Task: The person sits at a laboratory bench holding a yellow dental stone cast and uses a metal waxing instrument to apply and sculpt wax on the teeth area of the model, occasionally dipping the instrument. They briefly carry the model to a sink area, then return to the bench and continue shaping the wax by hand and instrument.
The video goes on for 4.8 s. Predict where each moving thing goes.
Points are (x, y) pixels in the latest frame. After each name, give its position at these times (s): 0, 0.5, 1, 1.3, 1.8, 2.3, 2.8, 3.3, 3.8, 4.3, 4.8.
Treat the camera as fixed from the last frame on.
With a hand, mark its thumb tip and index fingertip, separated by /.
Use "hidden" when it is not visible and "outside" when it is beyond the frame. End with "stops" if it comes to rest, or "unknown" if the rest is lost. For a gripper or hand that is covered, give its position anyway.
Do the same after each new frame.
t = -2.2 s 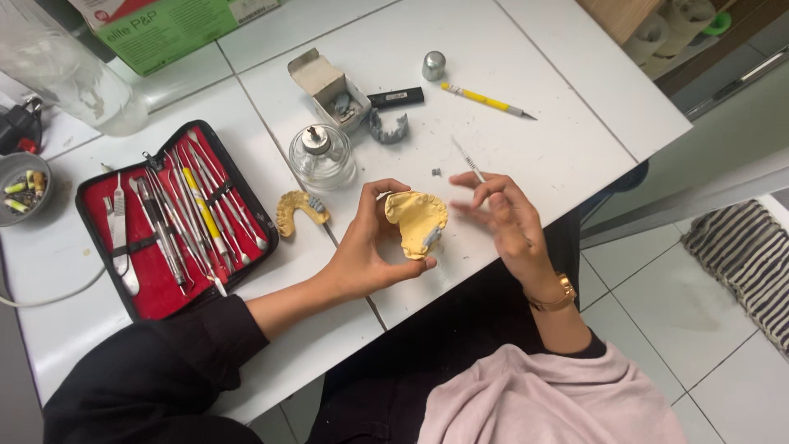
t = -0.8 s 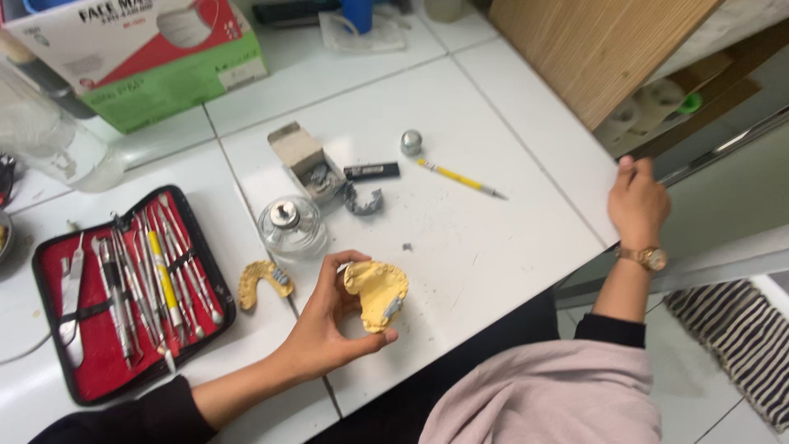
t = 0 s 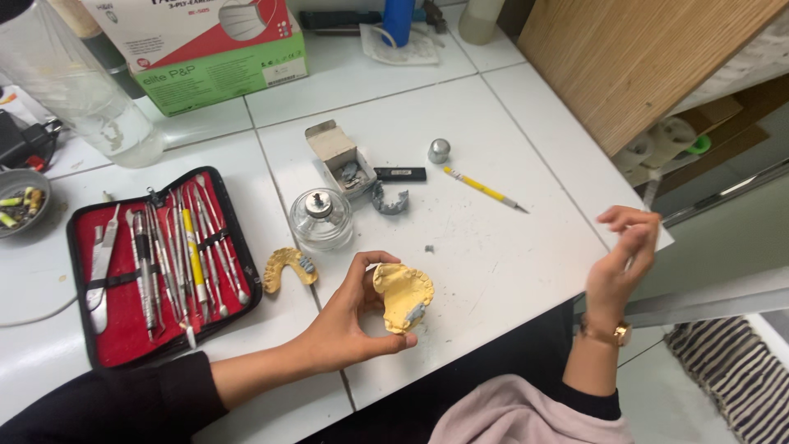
yellow dental cast with full palate: (403, 295) (399, 317) (407, 317) (410, 315) (407, 313) (403, 319) stops
metal waxing instrument: hidden (364, 216) (374, 222) (366, 225) (372, 232) (362, 229) (465, 274) (458, 310) (455, 306) stops
left hand: (413, 341)/(396, 263) (401, 367)/(400, 278) (403, 367)/(405, 278) (406, 365)/(406, 275) (405, 361)/(404, 272) (402, 367)/(402, 279) stops
right hand: (643, 222)/(609, 230) (373, 237)/(381, 225) (374, 234)/(388, 229) (369, 235)/(382, 231) (365, 239)/(382, 234) (359, 239)/(373, 235) (463, 278)/(476, 272) (449, 299)/(467, 318) stops

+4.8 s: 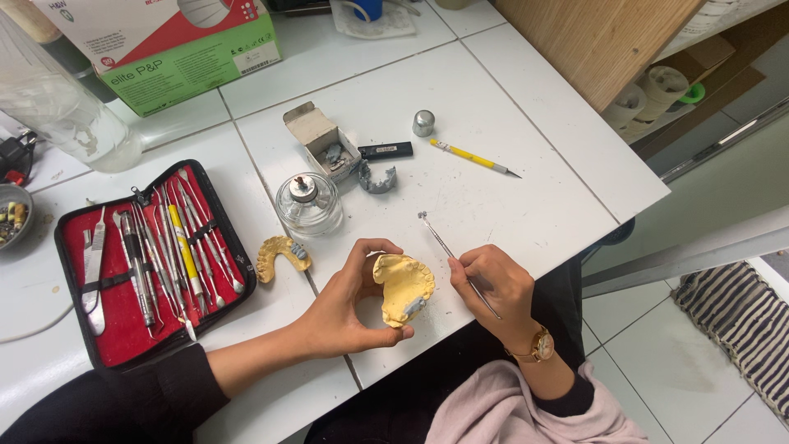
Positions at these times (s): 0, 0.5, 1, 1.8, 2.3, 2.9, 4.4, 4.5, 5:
yellow dental cast with full palate: (404, 287) (405, 286) (407, 286) (411, 291) (412, 296) (412, 294) (400, 269) stops
metal waxing instrument: (461, 269) (458, 273) (457, 276) (455, 250) (357, 201) (363, 202) (478, 290) (483, 294) (491, 304)
small gray wax piece: (422, 215) (416, 223) (413, 228) stops
left hand: (409, 334)/(396, 252) (409, 334)/(405, 229) (410, 333)/(407, 230) (410, 342)/(417, 259) (411, 345)/(419, 264) (411, 343)/(419, 262) (410, 315)/(403, 240) stops
right hand: (451, 262)/(468, 278) (451, 271)/(469, 281) (448, 277)/(467, 287) (447, 249)/(464, 256) (352, 208)/(376, 207) (353, 208)/(375, 204) (472, 295)/(470, 281) (483, 301)/(480, 285) (459, 298)/(479, 286)

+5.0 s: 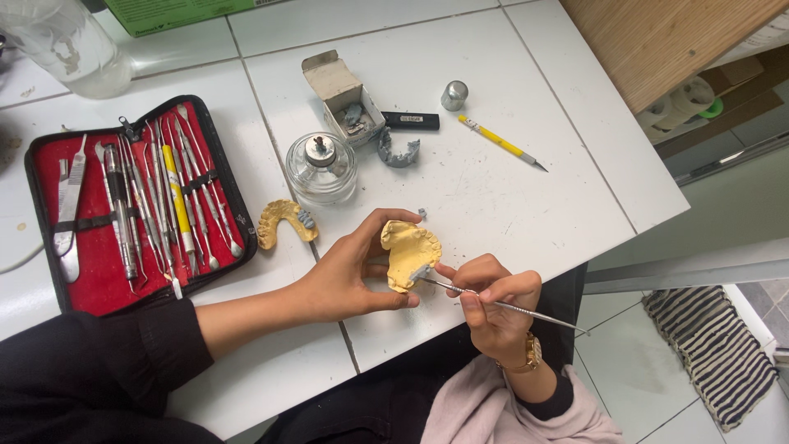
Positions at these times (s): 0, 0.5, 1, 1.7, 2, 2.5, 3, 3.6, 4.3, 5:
yellow dental cast with full palate: (411, 253) (411, 252) (413, 254) (416, 254) (416, 254) (417, 254) (417, 255) (423, 252) (426, 248) (425, 256)
left hand: (415, 304)/(418, 221) (415, 305)/(421, 217) (416, 307)/(424, 219) (418, 306)/(428, 215) (419, 306)/(427, 216) (420, 307)/(427, 217) (421, 304)/(426, 216) (427, 304)/(433, 217) (431, 298)/(438, 213) (429, 306)/(435, 221)
right hand: (465, 292)/(489, 283) (455, 292)/(478, 287) (455, 293)/(478, 288) (455, 295)/(479, 292) (454, 294)/(476, 291) (451, 297)/(474, 295) (454, 294)/(475, 293) (460, 291)/(482, 290) (466, 286)/(487, 283) (463, 294)/(481, 293)

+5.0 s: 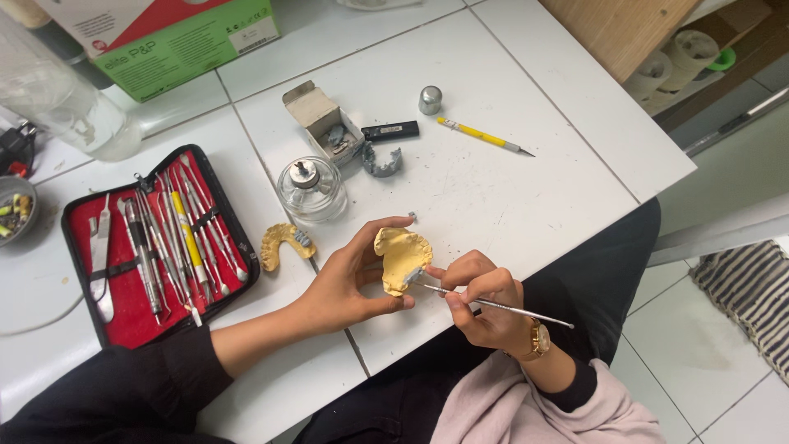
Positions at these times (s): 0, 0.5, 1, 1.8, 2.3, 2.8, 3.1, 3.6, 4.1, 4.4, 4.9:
yellow dental cast with full palate: (403, 258) (406, 257) (406, 257) (407, 255) (408, 255) (409, 253) (410, 251) (410, 246) (412, 246) stops
metal waxing instrument: (492, 305) (497, 297) (496, 297) (498, 295) (499, 292) (502, 289) (504, 289) (502, 281) (503, 281) (506, 281) (511, 275)
left hand: (411, 307)/(410, 222) (414, 305)/(413, 221) (415, 305)/(414, 221) (416, 304)/(415, 219) (418, 303)/(416, 218) (419, 302)/(417, 217) (419, 301)/(417, 216) (420, 295)/(418, 212) (420, 296)/(419, 212) stops
right hand: (450, 291)/(465, 288) (456, 286)/(470, 282) (456, 285)/(470, 281) (457, 283)/(472, 279) (460, 282)/(474, 278) (460, 280)/(474, 275) (462, 279)/(475, 273) (461, 272)/(477, 266) (464, 274)/(478, 268) (463, 273)/(478, 268) (470, 268)/(486, 262)

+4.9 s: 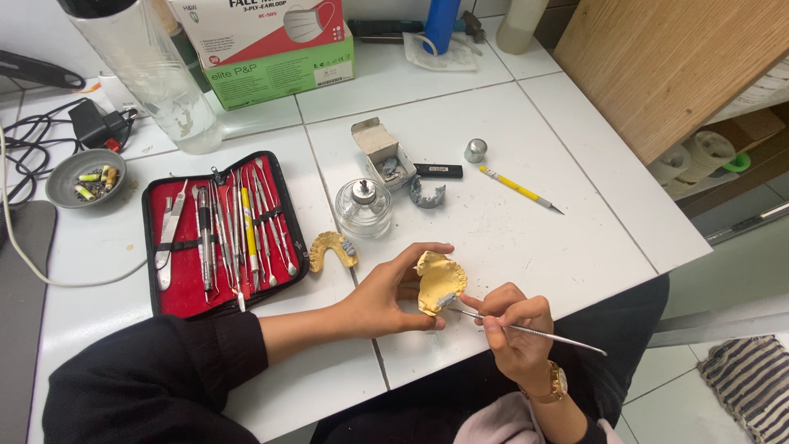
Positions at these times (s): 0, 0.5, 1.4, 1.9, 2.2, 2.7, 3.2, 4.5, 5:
yellow dental cast with full palate: (440, 281) (442, 280) (442, 285) (443, 286) (445, 286) (446, 284) (441, 297) (448, 294) (441, 302)
metal waxing instrument: (525, 329) (527, 326) (542, 306) (539, 314) (541, 312) (545, 308) (530, 331) (525, 296) (545, 317)
left hand: (442, 330)/(451, 251) (444, 327)/(454, 247) (442, 333)/(450, 256) (445, 330)/(454, 255) (448, 333)/(455, 257) (449, 332)/(455, 256) (448, 347)/(448, 268) (456, 342)/(453, 267) (446, 346)/(448, 273)
right hand: (485, 315)/(502, 312) (488, 313)/(505, 308) (513, 296)/(529, 293) (515, 295)/(530, 296) (520, 297)/(536, 299) (527, 298)/(541, 294) (510, 316)/(526, 319) (514, 297)/(527, 288) (539, 316)/(564, 310)

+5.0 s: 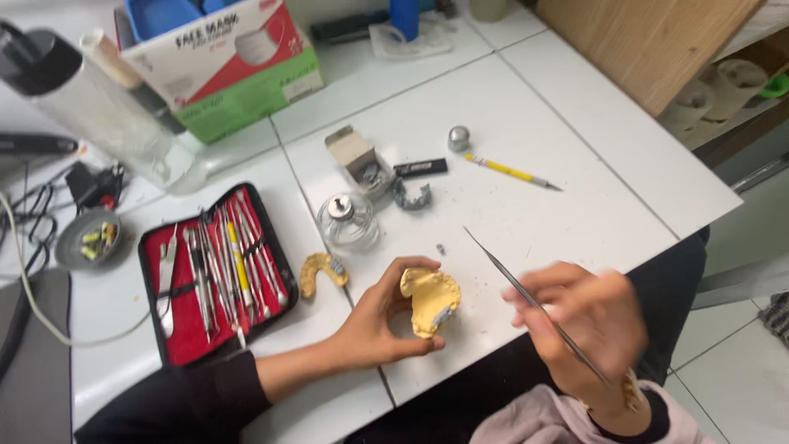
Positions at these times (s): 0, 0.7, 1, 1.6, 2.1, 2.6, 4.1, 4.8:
yellow dental cast with full palate: (430, 301) (433, 310) (440, 305) (440, 296) (437, 296) (433, 305) (428, 285) (430, 287)
metal waxing instrument: (536, 306) (386, 232) (395, 230) (388, 218) (387, 216) (390, 222) (508, 356) (510, 356)
left hand: (439, 348)/(436, 269) (438, 355)/(431, 262) (442, 354)/(437, 260) (444, 343)/(438, 252) (442, 342)/(436, 259) (440, 351)/(437, 271) (438, 331)/(436, 252) (441, 336)/(438, 254)
right hand: (531, 306)/(556, 295) (379, 234)/(394, 231) (394, 230)/(412, 232) (385, 223)/(406, 224) (389, 218)/(405, 216) (386, 219)/(400, 209) (496, 335)/(509, 342) (498, 338)/(511, 346)

